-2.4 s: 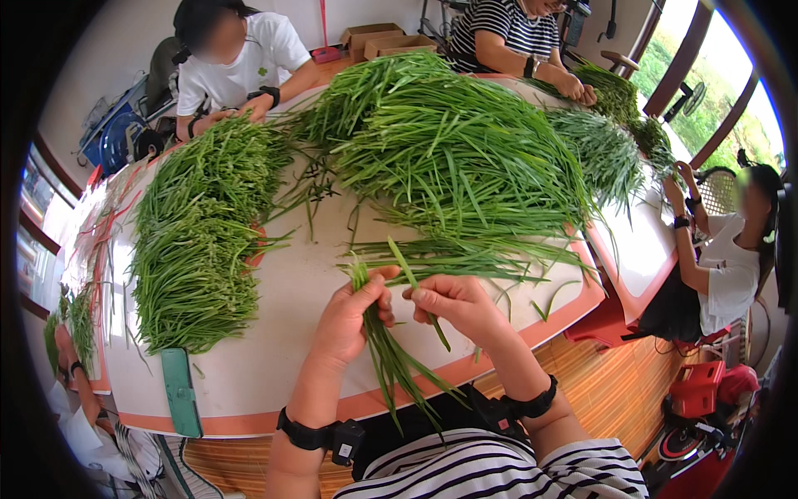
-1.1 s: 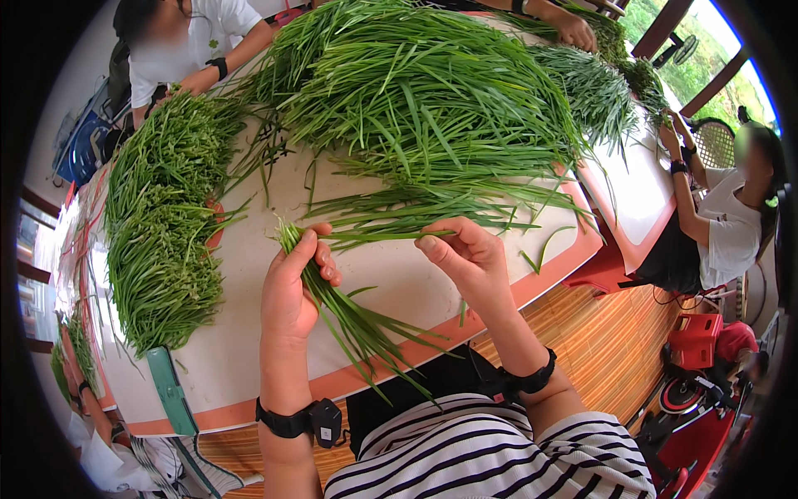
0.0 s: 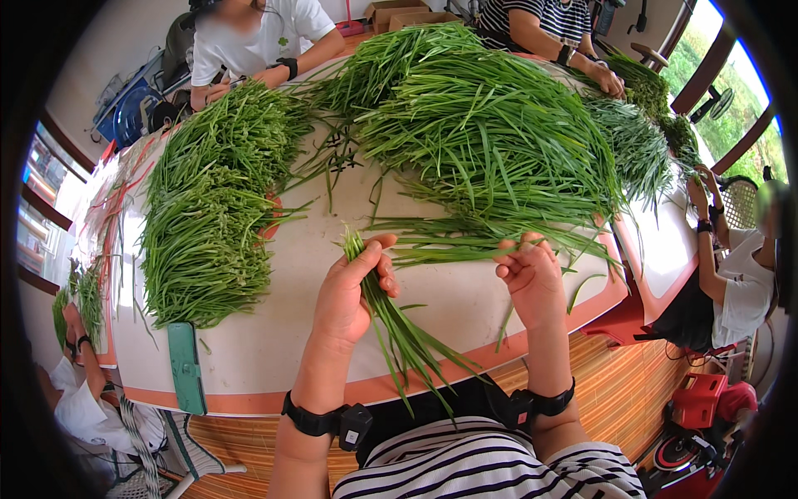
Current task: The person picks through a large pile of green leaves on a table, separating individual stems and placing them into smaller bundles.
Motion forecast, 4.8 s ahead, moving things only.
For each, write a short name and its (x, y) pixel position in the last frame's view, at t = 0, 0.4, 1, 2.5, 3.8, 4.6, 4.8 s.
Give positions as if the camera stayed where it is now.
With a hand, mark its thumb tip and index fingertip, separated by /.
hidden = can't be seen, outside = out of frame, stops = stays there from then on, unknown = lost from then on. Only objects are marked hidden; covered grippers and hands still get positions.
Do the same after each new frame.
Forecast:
single chive stem: hidden hidden hidden hidden hidden (425, 258) (408, 278)
left hand: (375, 244)/(391, 241) (399, 259)/(416, 244) (358, 243)/(365, 235) (354, 236)/(371, 235) (350, 237)/(364, 237) (379, 244)/(397, 245) (386, 244)/(410, 250)
right hand: (528, 245)/(527, 239) (416, 261)/(413, 248) (463, 248)/(465, 236) (465, 265)/(467, 257) (473, 264)/(475, 254) (436, 262)/(439, 256) (430, 290)/(433, 281)

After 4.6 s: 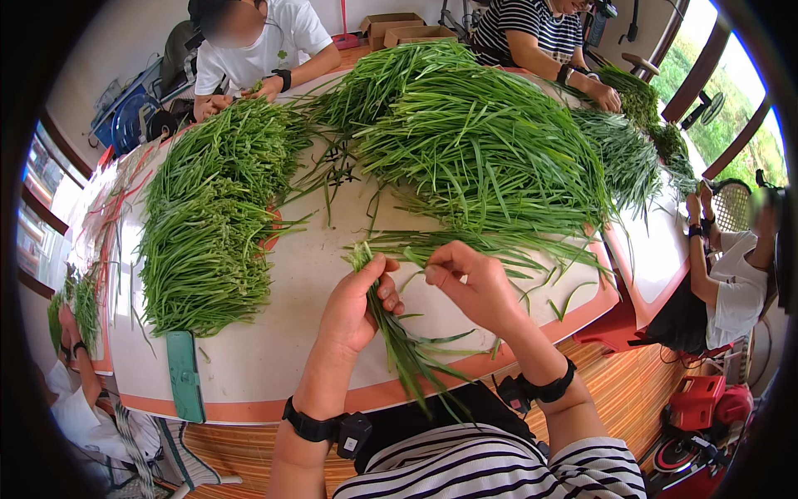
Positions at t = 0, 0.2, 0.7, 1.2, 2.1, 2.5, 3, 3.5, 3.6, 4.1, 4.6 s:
single chive stem: (421, 269) (405, 288) (415, 303) hidden hidden hidden hidden hidden hidden hidden hidden
single chive stem: hidden hidden hidden hidden hidden hidden (467, 277) (452, 257) (450, 258) (434, 261) (404, 285)
left hand: (377, 256)/(394, 257) (384, 256)/(407, 262) (377, 255)/(395, 250) (368, 253)/(383, 252) (376, 258)/(387, 251) (362, 252)/(377, 245) (360, 251)/(376, 247) (380, 260)/(393, 258) (387, 262)/(399, 260) (378, 255)/(389, 254) (377, 255)/(391, 256)
right hand: (432, 273)/(435, 267) (427, 300)/(429, 292) (430, 311)/(431, 302) (473, 287)/(473, 277) (431, 288)/(428, 279) (453, 300)/(449, 290) (478, 284)/(476, 277) (451, 259)/(447, 253) (446, 260)/(442, 253) (451, 263)/(443, 255) (424, 290)/(418, 280)

